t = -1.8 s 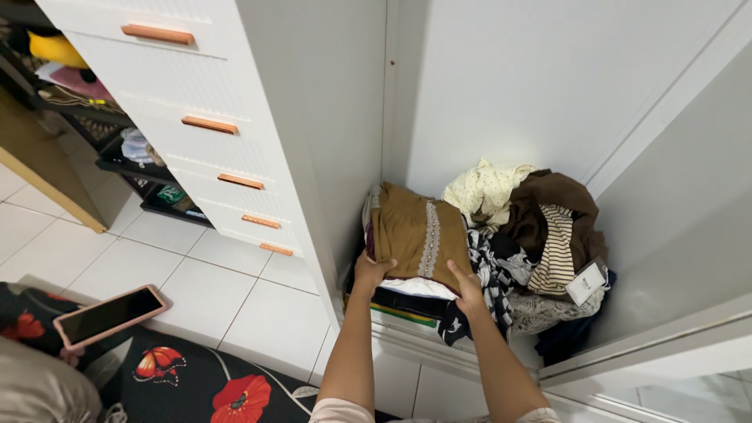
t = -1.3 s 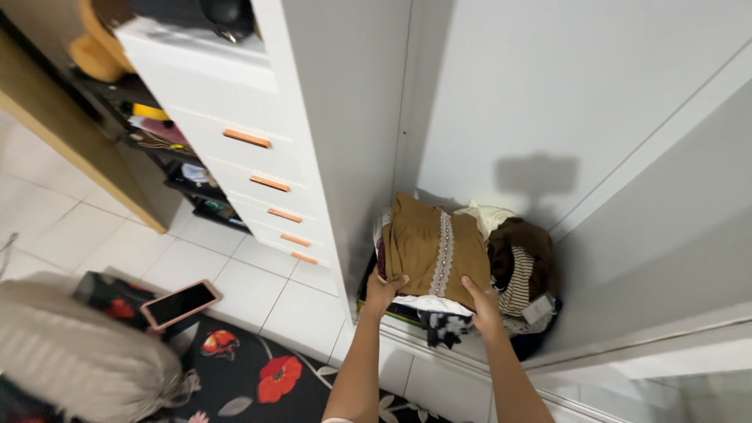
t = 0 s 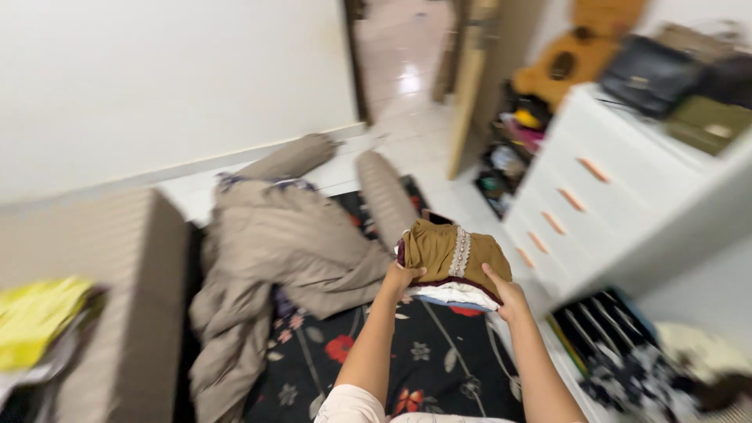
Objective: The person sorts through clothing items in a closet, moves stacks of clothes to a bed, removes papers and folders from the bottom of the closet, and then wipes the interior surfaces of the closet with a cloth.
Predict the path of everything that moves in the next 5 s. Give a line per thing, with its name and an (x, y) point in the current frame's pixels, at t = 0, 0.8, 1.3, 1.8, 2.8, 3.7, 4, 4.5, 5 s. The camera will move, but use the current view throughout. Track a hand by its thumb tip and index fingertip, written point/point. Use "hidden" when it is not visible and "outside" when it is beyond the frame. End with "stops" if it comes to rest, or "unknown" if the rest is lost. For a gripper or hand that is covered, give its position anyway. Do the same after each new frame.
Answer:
stack of folded clothes with mustard top: (454, 263) (208, 227) (80, 215) (58, 263) (65, 257) hidden hidden hidden hidden
left hand: (423, 273)/(417, 261) (200, 253)/(188, 249) (82, 253)/(65, 257) (93, 300)/(69, 328) (165, 259)/(160, 262) (383, 222)/(381, 219) (477, 233)/(476, 229) (596, 298)/(591, 295) (572, 317)/(570, 314)
right hand: (486, 267)/(483, 272) (231, 208)/(237, 215) (119, 196)/(120, 199) (140, 245)/(142, 239) (233, 207)/(234, 207) (462, 243)/(463, 245) (565, 282)/(563, 283) (672, 350)/(669, 354) (596, 344)/(613, 348)

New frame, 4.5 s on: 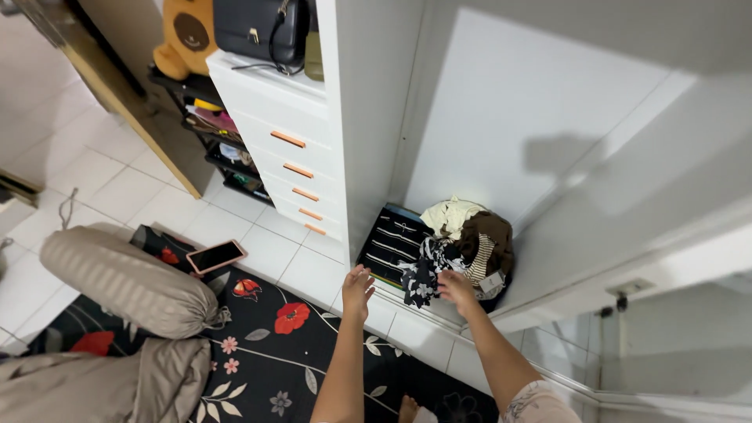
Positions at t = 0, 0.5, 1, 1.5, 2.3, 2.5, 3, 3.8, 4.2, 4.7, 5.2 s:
folded black top with white stripes: (395, 243) (395, 243) (395, 243) (395, 243) (404, 241) (408, 237) (420, 233) (350, 284) (227, 361) outside outside
left hand: (366, 272)/(363, 266) (368, 283)/(367, 278) (378, 277)/(377, 275) (378, 277)/(377, 273) (377, 277)/(376, 273) (377, 276)/(376, 273) (374, 276)/(373, 272) (331, 292)/(330, 286) (257, 334)/(257, 325) outside outside
right hand: (437, 271)/(439, 269) (398, 289)/(411, 277) (395, 277)/(400, 262) (401, 266)/(405, 256) (400, 263)/(408, 254) (414, 249)/(426, 245) (430, 235)/(437, 234) (367, 268)/(370, 266) (270, 311)/(275, 306) outside outside

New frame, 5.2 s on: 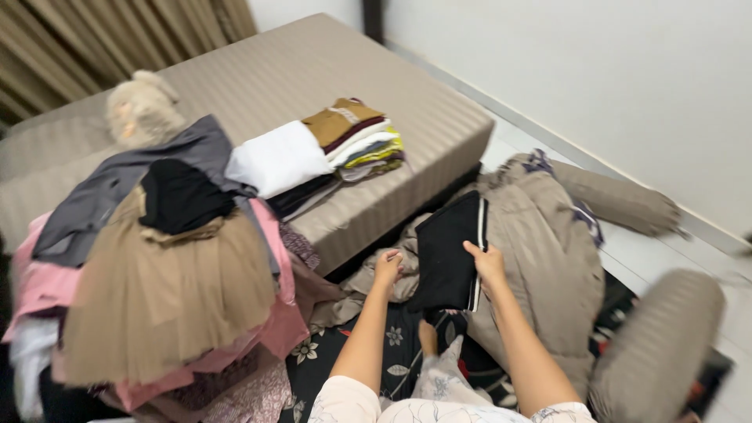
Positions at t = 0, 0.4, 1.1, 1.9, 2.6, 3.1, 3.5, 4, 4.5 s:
folded black top with white stripes: (451, 253) (366, 186) (307, 171) (332, 140) (332, 140) hidden hidden hidden hidden
left hand: (402, 252)/(400, 249) (341, 243)/(339, 242) (305, 256)/(303, 257) (361, 217)/(360, 216) (506, 260)/(508, 257) outside outside outside outside
right hand: (466, 244)/(466, 242) (383, 188)/(383, 189) (349, 217)/(336, 204) (434, 206)/(445, 193) (620, 350)/(640, 356) outside outside outside outside

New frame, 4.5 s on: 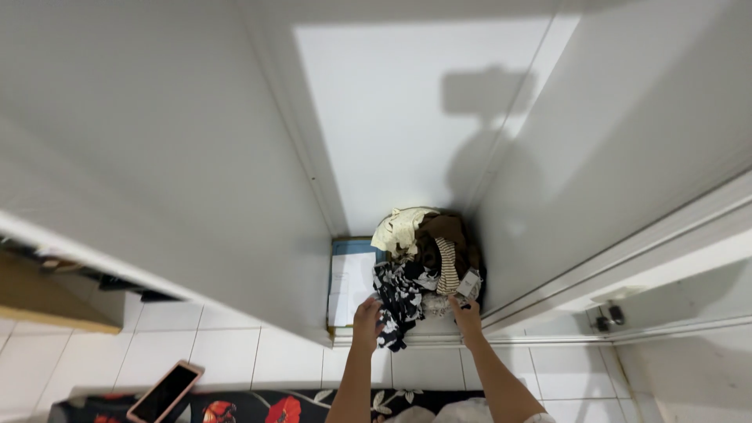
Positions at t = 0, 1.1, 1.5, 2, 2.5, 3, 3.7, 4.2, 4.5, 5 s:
bundle of brown and cream-striped clothes: (447, 256) (424, 253) (412, 262) (417, 254) (421, 251) (416, 248) (418, 232) (373, 292) (318, 351) outside
left hand: (377, 299)/(375, 295) (404, 279)/(382, 272) (406, 281)/(382, 274) (389, 278)/(387, 273) (390, 282)/(383, 276) (384, 277)/(377, 273) (345, 299)/(343, 296) (290, 372)/(292, 360) outside outside
right hand: (446, 292)/(467, 295) (426, 278)/(436, 268) (412, 292)/(424, 276) (420, 274)/(431, 256) (427, 272)/(437, 259) (429, 260)/(432, 250) (431, 247)/(449, 239) (387, 295)/(399, 284) (333, 346)/(338, 333) outside

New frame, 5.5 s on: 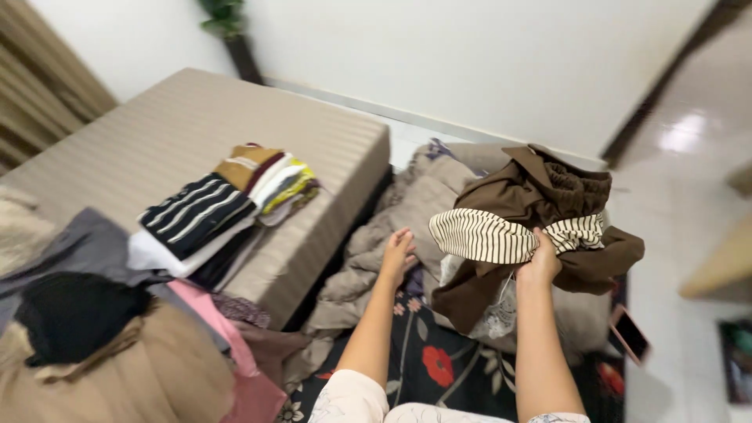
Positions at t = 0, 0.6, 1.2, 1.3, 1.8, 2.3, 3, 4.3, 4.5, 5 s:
bundle of brown and cream-striped clothes: (529, 235) (381, 142) (310, 79) (308, 94) (307, 108) (307, 108) (307, 108) hidden hidden hidden
left hand: (410, 235)/(409, 230) (306, 204)/(305, 203) (272, 170)/(272, 169) (270, 168)/(269, 168) (272, 162)/(272, 163) (294, 157)/(295, 158) (378, 177)/(383, 177) outside outside outside
right hand: (537, 230)/(540, 232) (394, 141)/(395, 141) (323, 91)/(326, 90) (321, 103)/(333, 101) (327, 141)/(329, 145) (359, 143)/(361, 143) (460, 192)/(463, 194) outside outside outside

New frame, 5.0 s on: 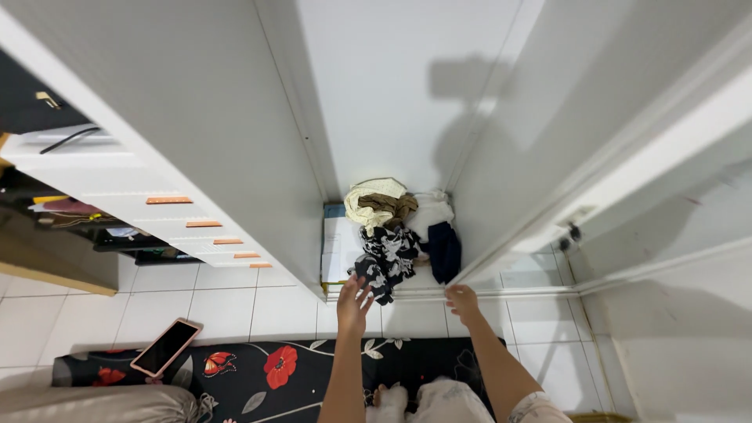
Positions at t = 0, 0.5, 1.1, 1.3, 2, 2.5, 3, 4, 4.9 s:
bundle of black floral, cream and tan clothes: (383, 237) (383, 237) (383, 237) (383, 237) (386, 240) (383, 237) (384, 233) (354, 267) outside
navy blue garment: (444, 251) (444, 251) (445, 238) (440, 225) (430, 239) (430, 239) (430, 239) (430, 239) hidden
left hand: (353, 281)/(355, 276) (358, 275)/(358, 270) (362, 264)/(361, 258) (364, 263)/(364, 258) (353, 271)/(351, 266) (341, 275)/(339, 269) (341, 273)/(340, 267) (297, 343)/(291, 335) outside
right hand: (444, 287)/(447, 283) (426, 257)/(439, 254) (444, 237)/(451, 235) (435, 223)/(445, 217) (387, 265)/(397, 236) (386, 244)/(381, 234) (391, 237)/(389, 227) (366, 250)/(363, 232) outside

